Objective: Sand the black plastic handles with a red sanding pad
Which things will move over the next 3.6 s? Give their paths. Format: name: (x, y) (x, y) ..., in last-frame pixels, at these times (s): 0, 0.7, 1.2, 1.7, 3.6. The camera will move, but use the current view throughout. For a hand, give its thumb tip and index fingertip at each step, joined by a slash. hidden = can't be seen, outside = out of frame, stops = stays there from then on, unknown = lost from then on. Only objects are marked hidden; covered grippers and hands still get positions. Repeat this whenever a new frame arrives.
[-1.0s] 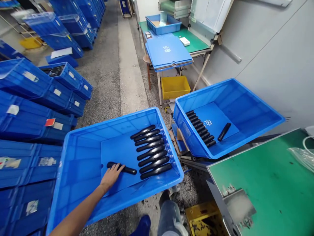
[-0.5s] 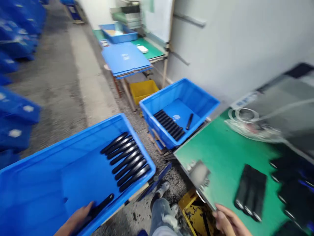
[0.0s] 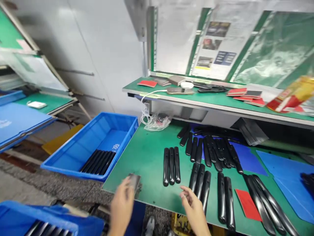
black plastic handle: (166, 167) (162, 166) (157, 160) (92, 175) (106, 212)
black plastic handle: (172, 166) (172, 166) (163, 159) (101, 170) (147, 190)
black plastic handle: (177, 165) (177, 165) (181, 158) (166, 159) (152, 149)
left hand: (147, 179)/(145, 172) (171, 163)/(166, 162) (158, 168)/(158, 167) (107, 165)/(108, 172) (107, 209)/(101, 207)
right hand: (181, 194)/(179, 189) (206, 192)/(199, 186) (181, 166)/(182, 162) (166, 165)/(166, 158) (151, 188)/(138, 182)

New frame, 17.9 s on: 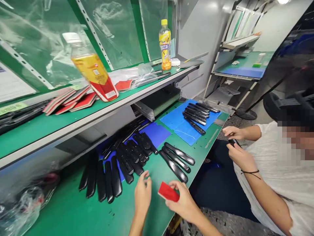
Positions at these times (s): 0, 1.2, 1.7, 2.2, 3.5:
red sanding pad: (168, 192) (165, 212) outside hidden outside
right hand: (169, 200)/(169, 187) (166, 212)/(157, 194) outside/(152, 230) unknown

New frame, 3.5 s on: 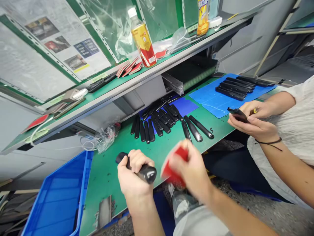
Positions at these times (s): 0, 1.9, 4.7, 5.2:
red sanding pad: (174, 165) (199, 161) (162, 205) (167, 172)
black plastic handle: (136, 168) (125, 150) (127, 159) (127, 159)
black plastic handle: (186, 130) (186, 130) hidden (126, 174)
left hand: (132, 153)/(128, 162) (143, 142)/(138, 139) unknown
right hand: (187, 146)/(181, 143) (198, 163)/(193, 153) (167, 203)/(152, 197) (162, 175)/(161, 157)

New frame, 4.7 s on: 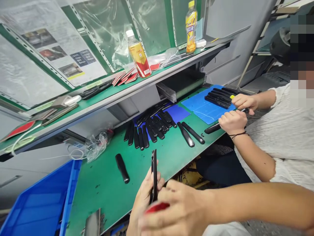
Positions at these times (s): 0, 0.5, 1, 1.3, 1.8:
red sanding pad: (156, 209) (161, 177) (181, 158) (167, 172) (170, 182)
black plastic handle: hidden (123, 180) (169, 190) (161, 196) hidden
right hand: (161, 206)/(146, 203) (156, 179)/(155, 163) (183, 173)/(165, 162) (170, 187)/(157, 162) (173, 196)/(165, 181)

